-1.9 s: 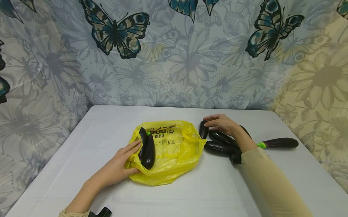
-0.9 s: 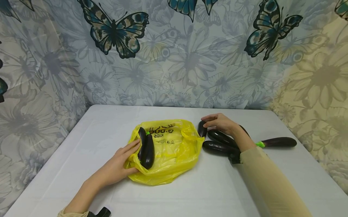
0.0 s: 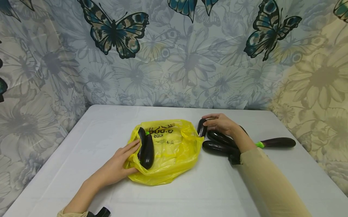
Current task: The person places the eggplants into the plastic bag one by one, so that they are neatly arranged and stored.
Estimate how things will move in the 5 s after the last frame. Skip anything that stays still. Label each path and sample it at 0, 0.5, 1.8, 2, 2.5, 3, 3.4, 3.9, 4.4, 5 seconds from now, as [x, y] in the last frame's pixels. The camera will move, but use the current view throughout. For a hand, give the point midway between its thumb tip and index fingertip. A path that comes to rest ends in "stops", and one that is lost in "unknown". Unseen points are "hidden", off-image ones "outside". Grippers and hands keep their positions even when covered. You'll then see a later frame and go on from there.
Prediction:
dark purple eggplant: [202, 128] [203, 128] [202, 119] [191, 123] [171, 133] [162, 143] [159, 147] stops
right hand: [208, 121] [209, 119] [216, 103] [205, 106] [182, 115] [168, 126] [164, 132] [164, 133] [163, 136] [163, 137]

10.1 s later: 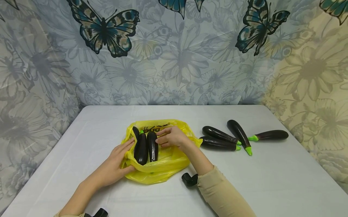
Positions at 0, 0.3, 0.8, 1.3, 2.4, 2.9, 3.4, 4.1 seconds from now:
right hand: [161, 139] [161, 138] [161, 137] [163, 131] [209, 124] [231, 127] [233, 130] [224, 139]

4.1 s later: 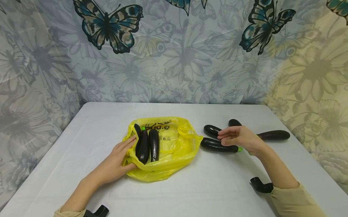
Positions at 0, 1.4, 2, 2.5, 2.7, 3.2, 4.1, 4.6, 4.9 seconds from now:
dark purple eggplant: [219, 145] [216, 145] [215, 158] [215, 158] [211, 157] [211, 157] [210, 158] stops
right hand: [227, 139] [231, 142] [228, 145] [228, 143] [227, 144] [221, 142] [217, 144] stops

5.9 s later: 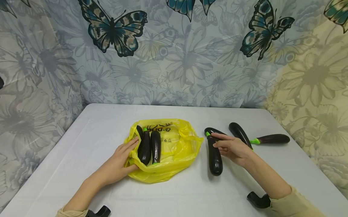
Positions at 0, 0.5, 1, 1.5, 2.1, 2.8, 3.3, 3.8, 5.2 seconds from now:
dark purple eggplant: [214, 154] [210, 144] [196, 138] [177, 133] [172, 142] [169, 146] [167, 148] [166, 150] [164, 150]
right hand: [217, 140] [216, 129] [203, 121] [187, 118] [178, 127] [173, 133] [171, 135] [170, 140] [169, 145]

